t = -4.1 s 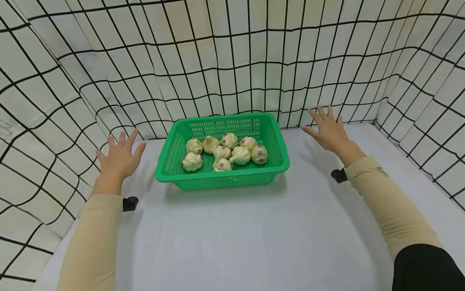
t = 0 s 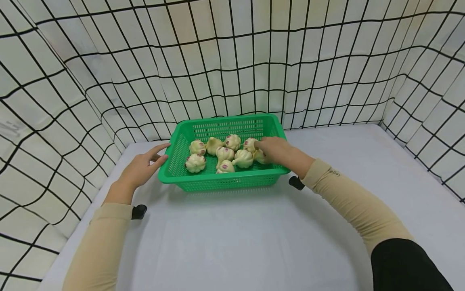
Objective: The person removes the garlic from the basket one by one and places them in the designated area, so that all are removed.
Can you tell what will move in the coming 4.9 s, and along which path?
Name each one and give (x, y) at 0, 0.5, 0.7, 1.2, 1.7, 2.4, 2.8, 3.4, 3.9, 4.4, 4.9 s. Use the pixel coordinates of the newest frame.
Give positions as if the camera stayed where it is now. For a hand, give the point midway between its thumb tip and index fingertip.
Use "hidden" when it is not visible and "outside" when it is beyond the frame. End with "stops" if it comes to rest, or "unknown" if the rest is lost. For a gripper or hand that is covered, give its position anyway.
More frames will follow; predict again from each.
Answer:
white garlic bulb: (262, 156) (262, 151) (261, 150) (261, 146) (262, 146) (272, 142) (281, 138) (296, 132) (306, 130) (319, 126) (327, 127)
right hand: (251, 155) (249, 151) (249, 150) (253, 148) (255, 149) (268, 144) (279, 142) (295, 136) (301, 133) (313, 130) (321, 128)

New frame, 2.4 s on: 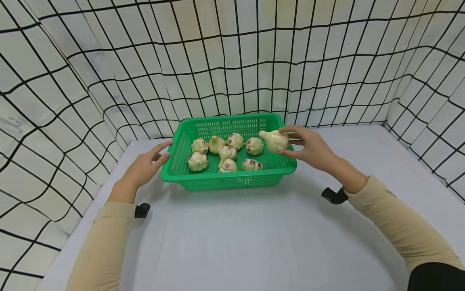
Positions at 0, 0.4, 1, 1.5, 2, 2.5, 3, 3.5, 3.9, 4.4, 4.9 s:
white garlic bulb: (276, 141) (285, 138) (300, 132) (310, 129) (323, 126) (331, 127) (341, 129) (344, 132) (342, 134) (342, 136) (340, 139)
right hand: (271, 144) (282, 142) (298, 136) (305, 133) (317, 130) (325, 128) (333, 129) (337, 130) (336, 133) (335, 136) (338, 139)

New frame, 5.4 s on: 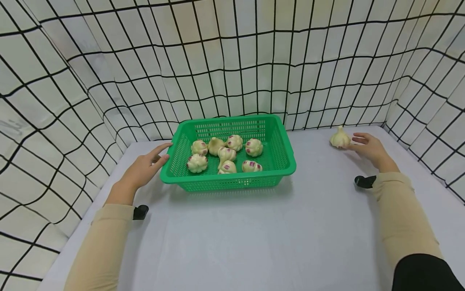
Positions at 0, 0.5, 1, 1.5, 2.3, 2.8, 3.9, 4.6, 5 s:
right hand: (340, 139) (342, 133) (338, 130) (313, 132) (266, 144) (250, 156) (240, 167) stops

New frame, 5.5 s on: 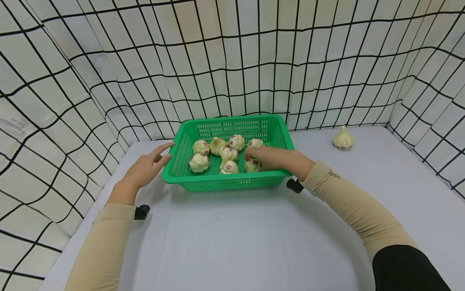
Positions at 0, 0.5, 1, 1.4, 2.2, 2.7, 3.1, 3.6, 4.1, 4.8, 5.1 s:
white garlic bulb: (253, 165) (254, 162) (257, 156) (264, 151) (290, 141) (311, 135) (328, 130) (356, 126) (368, 129) (371, 137) (369, 138)
right hand: (243, 167) (243, 164) (248, 158) (254, 155) (281, 142) (302, 135) (317, 130) (345, 125) (356, 128) (359, 134) (359, 135)

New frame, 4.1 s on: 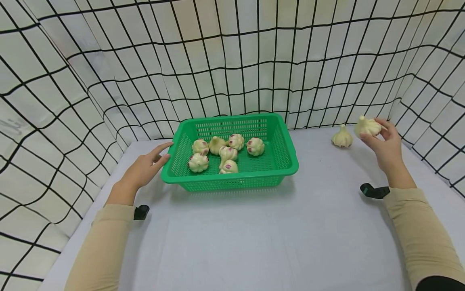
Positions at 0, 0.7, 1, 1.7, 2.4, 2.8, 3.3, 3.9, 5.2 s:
white garlic bulb: (368, 128) (371, 136) (369, 137) (365, 140) stops
right hand: (356, 126) (359, 133) (359, 134) (353, 139) (360, 140) (363, 141) (366, 135) (356, 116) (277, 106)

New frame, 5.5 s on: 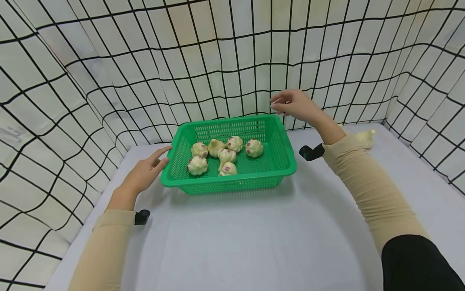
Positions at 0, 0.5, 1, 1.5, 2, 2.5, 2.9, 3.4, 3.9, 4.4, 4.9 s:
white garlic bulb: (254, 148) (254, 148) (254, 148) (254, 148) (254, 149) (254, 149) (254, 150) (256, 146) (256, 138) (256, 133) (262, 129)
right hand: (262, 104) (246, 109) (237, 122) (239, 137) (240, 141) (240, 142) (238, 145) (240, 142) (242, 135) (244, 131) (250, 129)

